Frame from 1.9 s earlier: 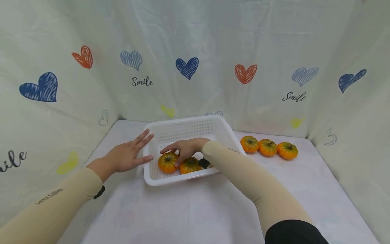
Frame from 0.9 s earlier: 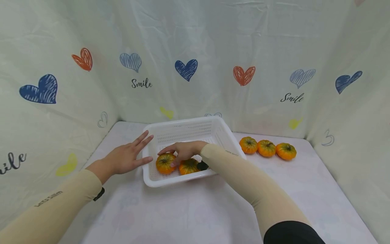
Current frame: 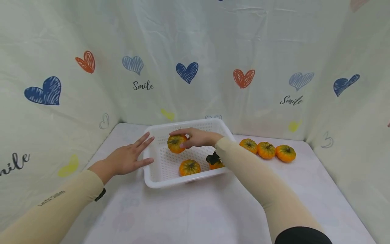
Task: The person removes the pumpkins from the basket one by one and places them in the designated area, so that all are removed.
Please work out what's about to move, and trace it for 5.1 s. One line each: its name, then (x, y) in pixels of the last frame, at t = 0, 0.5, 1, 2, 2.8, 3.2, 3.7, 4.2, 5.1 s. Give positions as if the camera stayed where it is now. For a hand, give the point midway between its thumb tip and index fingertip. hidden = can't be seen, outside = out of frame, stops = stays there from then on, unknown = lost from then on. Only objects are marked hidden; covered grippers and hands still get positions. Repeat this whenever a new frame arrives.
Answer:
small orange pumpkin: (177, 143) (194, 135) (221, 127) (258, 158) (252, 164) stops
right hand: (172, 142) (190, 133) (220, 124) (258, 156) (253, 163) (253, 164) (253, 164) (253, 163) (267, 154)

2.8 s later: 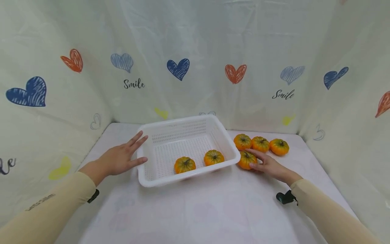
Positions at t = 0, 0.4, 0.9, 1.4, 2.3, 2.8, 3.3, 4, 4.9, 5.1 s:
right hand: (248, 159) (247, 159) (247, 159) (247, 159) (261, 149) (230, 117) (192, 131) (184, 150) (180, 165) (180, 166)

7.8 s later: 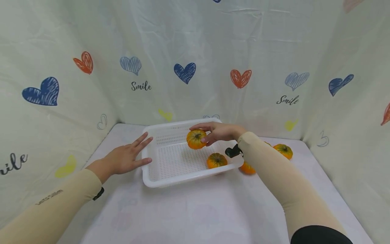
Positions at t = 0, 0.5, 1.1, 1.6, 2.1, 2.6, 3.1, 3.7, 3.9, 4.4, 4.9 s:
small orange pumpkin: (197, 139) (208, 133) (237, 132) (253, 141) (269, 154) (273, 164) (271, 166) stops
right hand: (193, 137) (206, 131) (237, 131) (254, 138) (270, 152) (274, 162) (272, 164) stops

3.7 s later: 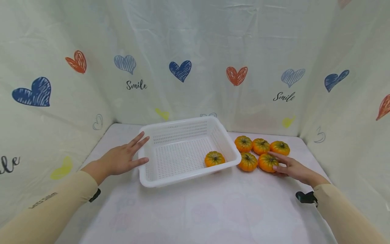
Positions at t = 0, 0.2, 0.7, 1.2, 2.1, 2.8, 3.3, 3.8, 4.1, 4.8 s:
small orange pumpkin: (215, 159) (215, 159) (215, 159) (215, 159) (215, 159) (215, 159) (215, 159) (206, 161) (204, 162) (203, 162)
right hand: (270, 161) (269, 161) (268, 160) (268, 160) (274, 137) (200, 138) (201, 152) (199, 154) (201, 158) (199, 162)

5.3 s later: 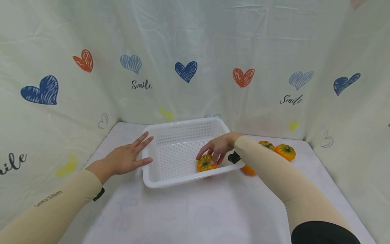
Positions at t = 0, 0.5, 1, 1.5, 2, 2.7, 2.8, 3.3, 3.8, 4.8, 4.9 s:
small orange pumpkin: (207, 163) (206, 161) (205, 158) (206, 147) (217, 139) (251, 142) (256, 143) (269, 148) (280, 154) (300, 166) (298, 167)
right hand: (202, 163) (201, 161) (200, 156) (202, 145) (215, 135) (253, 138) (256, 139) (271, 145) (282, 150) (302, 161) (301, 163)

